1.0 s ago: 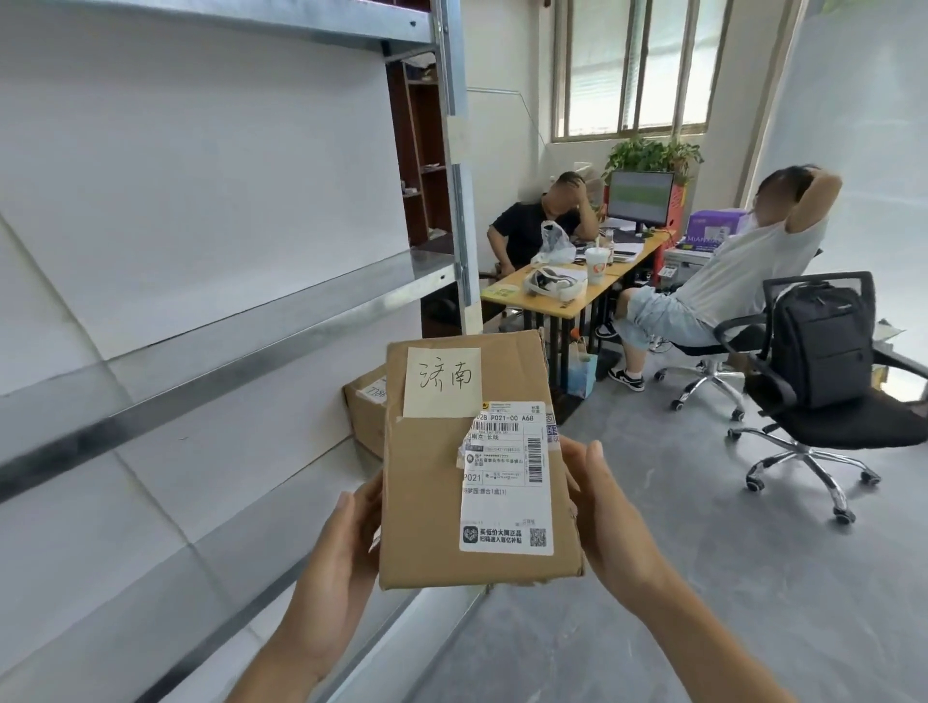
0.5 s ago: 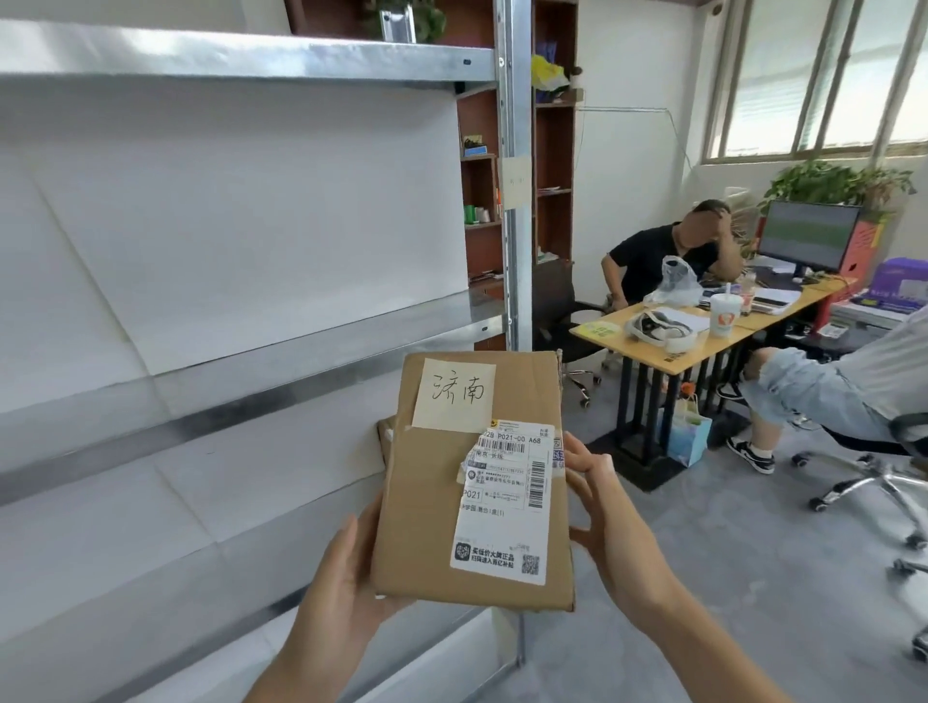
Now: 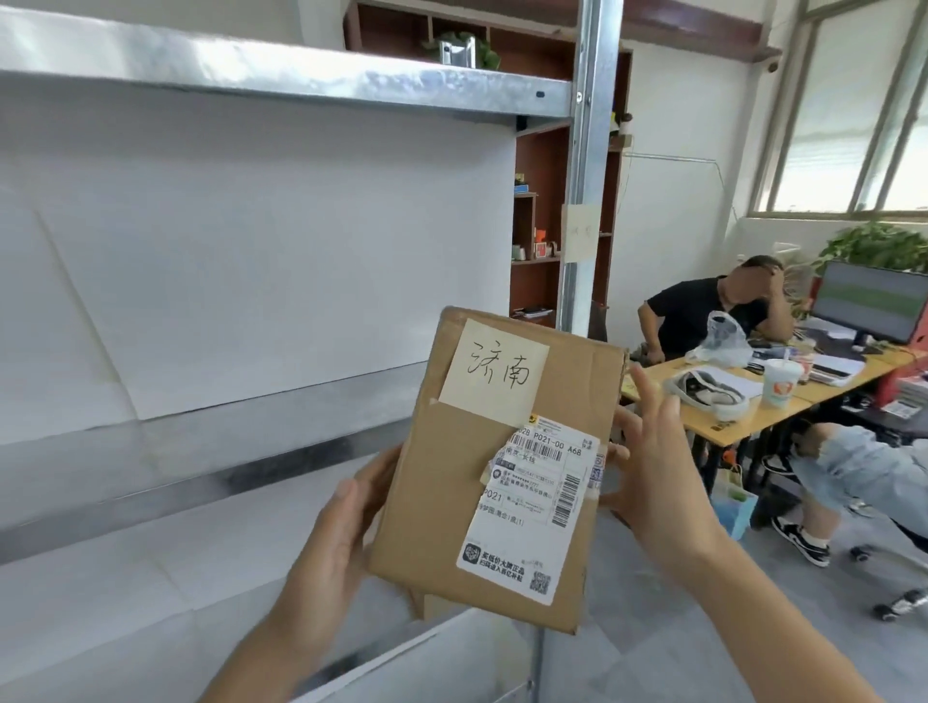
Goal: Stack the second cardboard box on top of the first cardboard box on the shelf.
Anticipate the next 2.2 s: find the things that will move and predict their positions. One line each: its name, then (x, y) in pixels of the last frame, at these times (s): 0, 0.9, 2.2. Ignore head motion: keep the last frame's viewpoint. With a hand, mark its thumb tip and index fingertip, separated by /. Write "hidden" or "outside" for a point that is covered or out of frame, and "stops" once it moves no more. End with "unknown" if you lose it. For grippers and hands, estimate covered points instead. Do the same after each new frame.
cardboard box with shipping label and 济南 sticky note: (499, 467) (481, 310) (469, 336)
left hand: (383, 533)/(425, 487) (361, 277)/(395, 283) (367, 305)/(392, 299)
right hand: (648, 378)/(617, 350) (595, 276)/(556, 289) (545, 309)/(525, 328)

